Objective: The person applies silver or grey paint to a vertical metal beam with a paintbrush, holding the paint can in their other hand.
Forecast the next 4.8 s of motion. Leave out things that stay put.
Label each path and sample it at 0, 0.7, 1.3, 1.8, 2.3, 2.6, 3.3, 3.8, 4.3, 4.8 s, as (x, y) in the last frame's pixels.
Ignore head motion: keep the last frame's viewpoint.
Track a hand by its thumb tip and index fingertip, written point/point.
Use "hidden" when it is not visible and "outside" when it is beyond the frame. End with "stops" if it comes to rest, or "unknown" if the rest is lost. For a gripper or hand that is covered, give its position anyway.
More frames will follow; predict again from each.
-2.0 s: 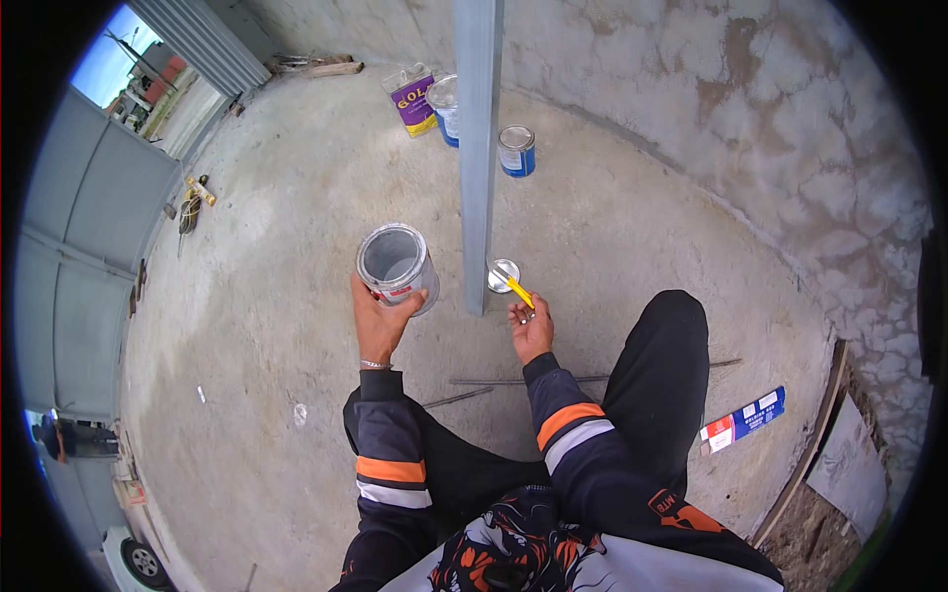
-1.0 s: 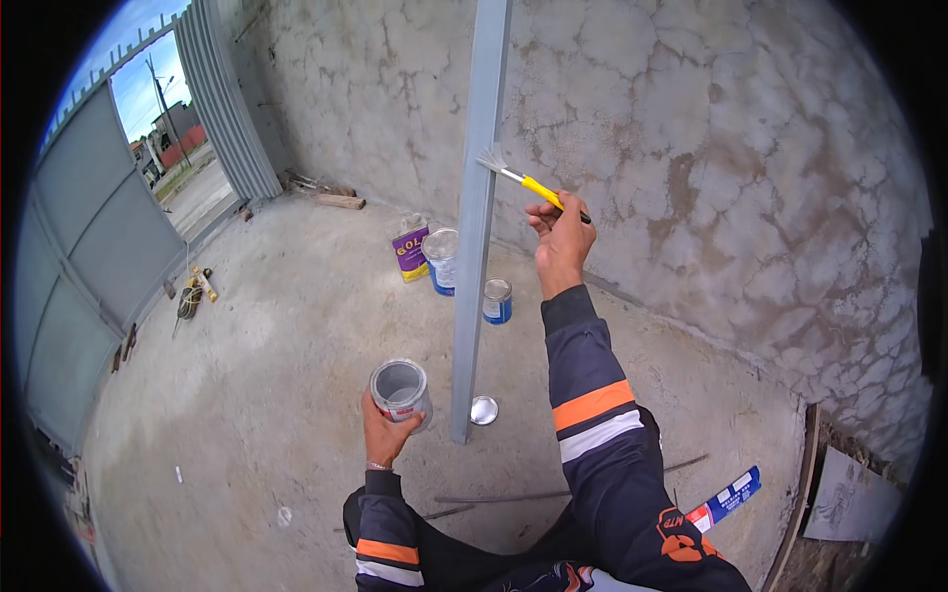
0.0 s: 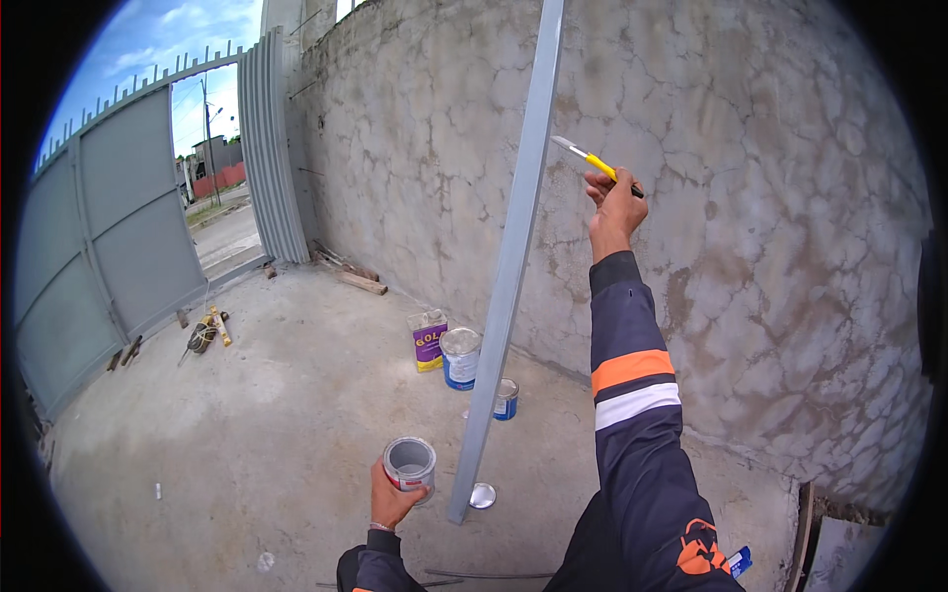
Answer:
open paint can with red label: (410, 466) (411, 463) (404, 457) (382, 458) (389, 459) (386, 457) (413, 497) outside hidden hidden
yellow-handled paintbrush: (597, 163) (488, 519) (531, 182) (468, 468) (531, 110) (484, 375) (503, 561) (552, 567) (404, 534) (283, 570)
left hand: (426, 489)/(393, 456) (427, 490)/(390, 456) (422, 483)/(383, 449) (401, 482)/(360, 452) (408, 482)/(367, 451) (405, 481)/(365, 449) (433, 520)/(396, 489) outside/(361, 578) unknown
right hand: (621, 170)/(613, 171) (501, 509)/(499, 509) (524, 193)/(527, 185) (464, 478)/(465, 466) (523, 119)/(530, 112) (481, 402)/(479, 389) (500, 565)/(501, 562) (559, 565)/(552, 559) (412, 518)/(401, 516) (287, 567)/(278, 557)

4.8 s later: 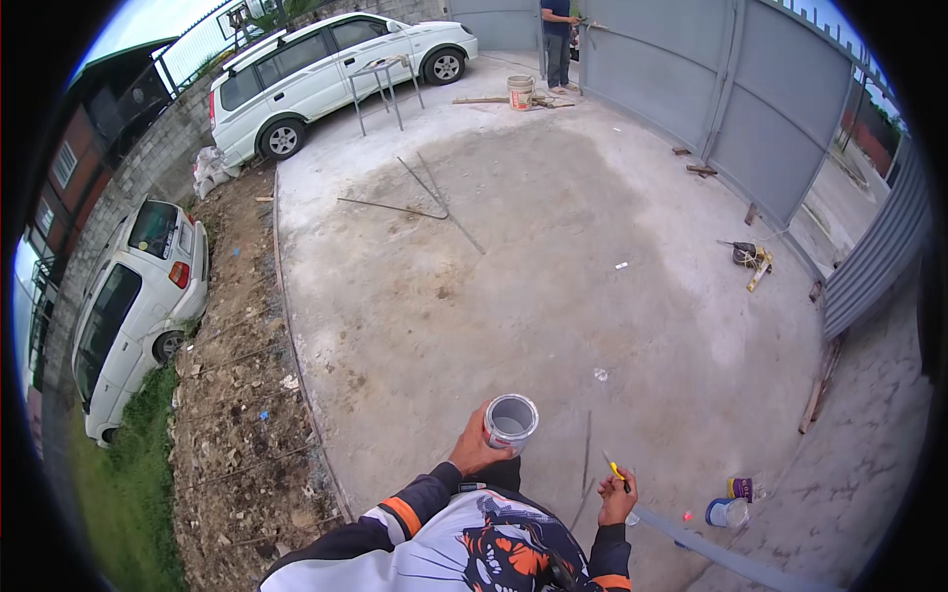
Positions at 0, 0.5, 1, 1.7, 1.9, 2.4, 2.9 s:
open paint can with red label: (510, 422) (554, 319) (570, 244) (571, 194) (572, 195) (572, 193) (571, 159)
yellow-handled paintbrush: (615, 471) (595, 326) (597, 236) (585, 175) (581, 177) (579, 177) (586, 139)
thin flat metal bar: (447, 209) (447, 209) (447, 209) (447, 209) (447, 209) (453, 222) (448, 168)
left hand: (514, 450)/(495, 400) (550, 346)/(543, 293) (566, 256)/(557, 218) (501, 232)/(501, 239) (489, 262)/(482, 267) (485, 257)/(482, 259) (485, 205)/(479, 207)
right hand: (616, 475)/(620, 467) (550, 374)/(582, 339) (551, 269)/(587, 248) (553, 197)/(576, 203) (555, 195)/(579, 207) (554, 197)/(580, 204) (553, 164)/(579, 165)

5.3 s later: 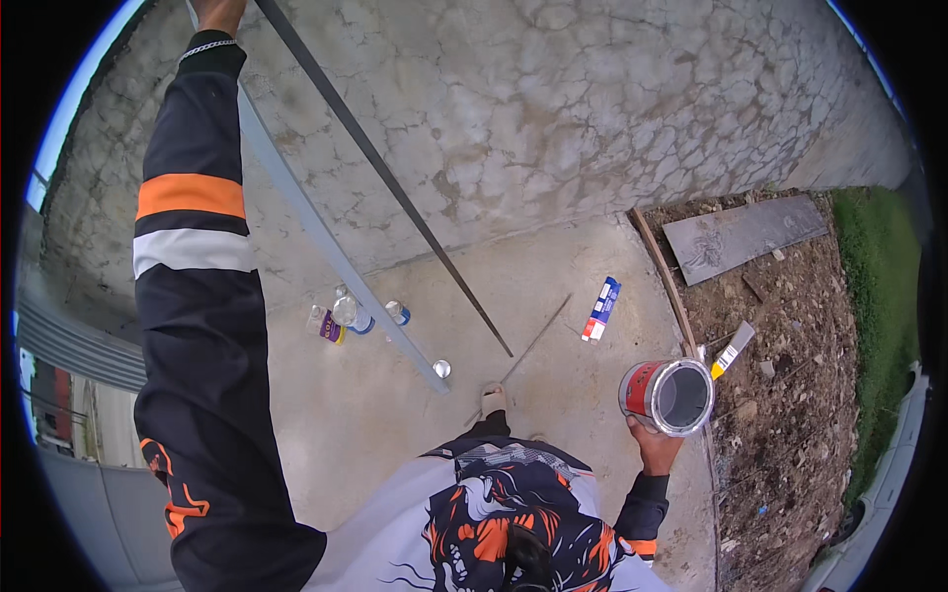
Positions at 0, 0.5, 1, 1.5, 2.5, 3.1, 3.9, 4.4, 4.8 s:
open paint can with red label: (667, 395) (648, 290) (623, 187) (517, 137) (421, 240) (432, 201) (439, 195) (430, 193) (427, 183)
yellow-handled paintbrush: (721, 364) (699, 259) (652, 150) (532, 98) (495, 152) (431, 180) (445, 165) (449, 158) (461, 152)
thin flat metal bar: (393, 185) (411, 88) (428, 86) (416, 69) stops
right hand: (627, 421)/(665, 391) (611, 315)/(648, 285) (603, 215)/(627, 179) (510, 167)/(527, 125) (532, 148)/(529, 139) (447, 181)/(438, 171) (458, 165)/(448, 161) (467, 156)/(464, 152) (484, 151)/(479, 146)

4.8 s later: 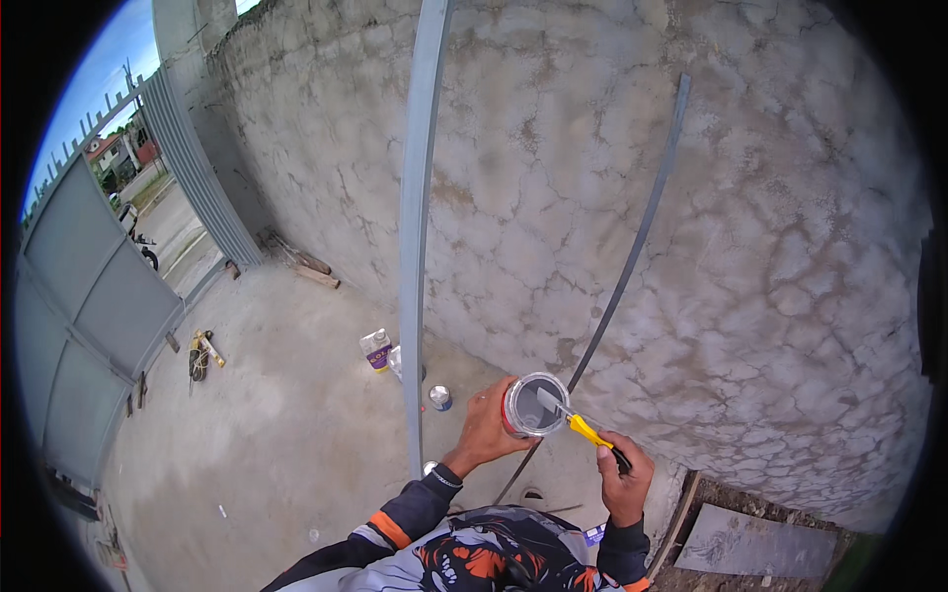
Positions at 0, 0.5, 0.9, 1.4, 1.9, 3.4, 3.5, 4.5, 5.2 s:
open paint can with red label: (533, 406) (529, 384) (512, 402) (479, 409) (475, 416) (476, 423) (477, 424) (484, 420) (489, 418)
yellow-handled paintbrush: (582, 426) (600, 411) (710, 217) (587, 374) (687, 176) (693, 96) (693, 98) (656, 237) (609, 360)
left hand: (538, 440)/(518, 379) (541, 419)/(516, 367) (526, 436)/(498, 384) (497, 442)/(465, 394) (493, 448)/(462, 397) (494, 454)/(461, 407) (495, 455)/(462, 408) (499, 452)/(467, 402) (497, 448)/(463, 391)
right hand: (600, 448)/(602, 435) (622, 430)/(612, 420) (718, 254)/(725, 235) (588, 394)/(589, 376) (694, 194)/(695, 176) (700, 122)/(697, 103) (699, 121)/(696, 102) (665, 245)/(662, 234) (627, 383)/(624, 364)

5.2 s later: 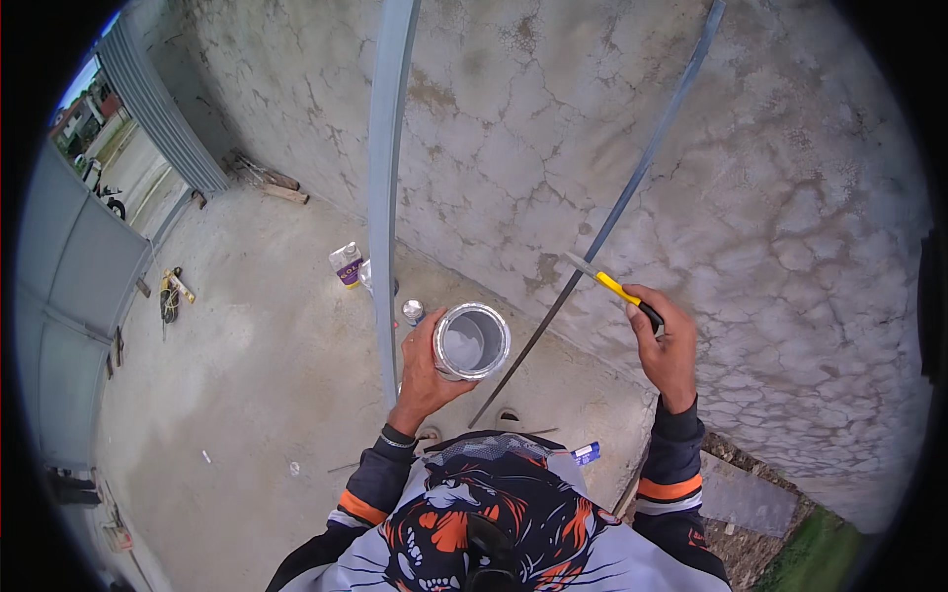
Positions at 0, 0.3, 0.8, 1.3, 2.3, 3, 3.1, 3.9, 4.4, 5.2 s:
open paint can with red label: (470, 342) (489, 345) (504, 327) (531, 313) (482, 332) (467, 354) (465, 355) (461, 350) (454, 348) (453, 346)
yellow-handled paintbrush: (610, 284) (519, 367) (536, 355) (562, 345) (633, 262) (621, 246) (660, 198) (593, 278) (728, 57) (731, 29)
left hand: (478, 376)/(441, 311) (492, 377)/(471, 308) (505, 363)/(480, 291) (536, 353)/(509, 283) (499, 364)/(466, 316) (482, 384)/(448, 337) (484, 386)/(447, 337) (479, 382)/(445, 334) (477, 378)/(440, 333) (475, 376)/(436, 330)
right hand: (629, 313)/(628, 291) (553, 391)/(537, 367) (552, 370)/(548, 349) (574, 380)/(576, 360) (635, 287)/(639, 266) (628, 263)/(625, 245) (663, 214)/(662, 199) (599, 294)/(596, 277) (736, 76)/(733, 60) (737, 58)/(735, 37)

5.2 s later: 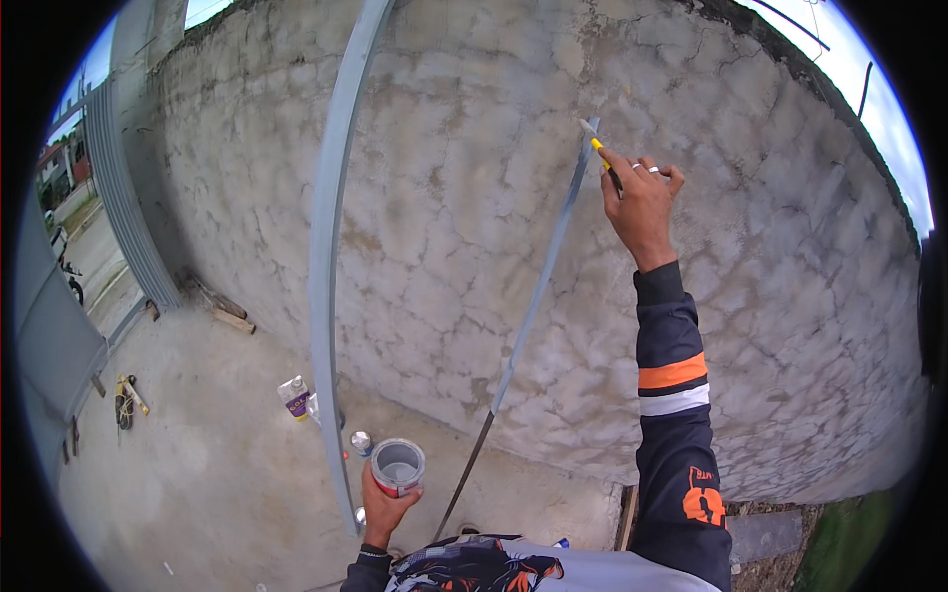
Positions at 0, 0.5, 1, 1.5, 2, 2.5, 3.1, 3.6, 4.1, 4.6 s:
open paint can with red label: (397, 468) (397, 470) (391, 471) (381, 487) (390, 493) (391, 493) (391, 488) (376, 501) (383, 524) (399, 535)
yellow-handled paintbrush: (598, 147) (584, 186) (500, 411) (515, 396) (506, 430) (517, 413) (566, 279) (518, 387) (397, 535) (412, 548)
left hand: (421, 493)/(380, 455) (420, 494)/(381, 458) (414, 494)/(376, 462) (405, 510)/(362, 477) (411, 516)/(373, 481) (412, 516)/(373, 480) (412, 515)/(367, 476) (393, 527)/(353, 486) (387, 547)/(364, 495) (404, 556)/(381, 508)
right hand: (606, 172)/(603, 152) (589, 212)/(585, 194) (507, 423)/(504, 414) (521, 418)/(516, 403) (513, 449)/(509, 436) (520, 434)/(517, 420) (575, 292)/(571, 278) (523, 409)/(519, 392) (423, 553)/(409, 534) (425, 560)/(417, 547)

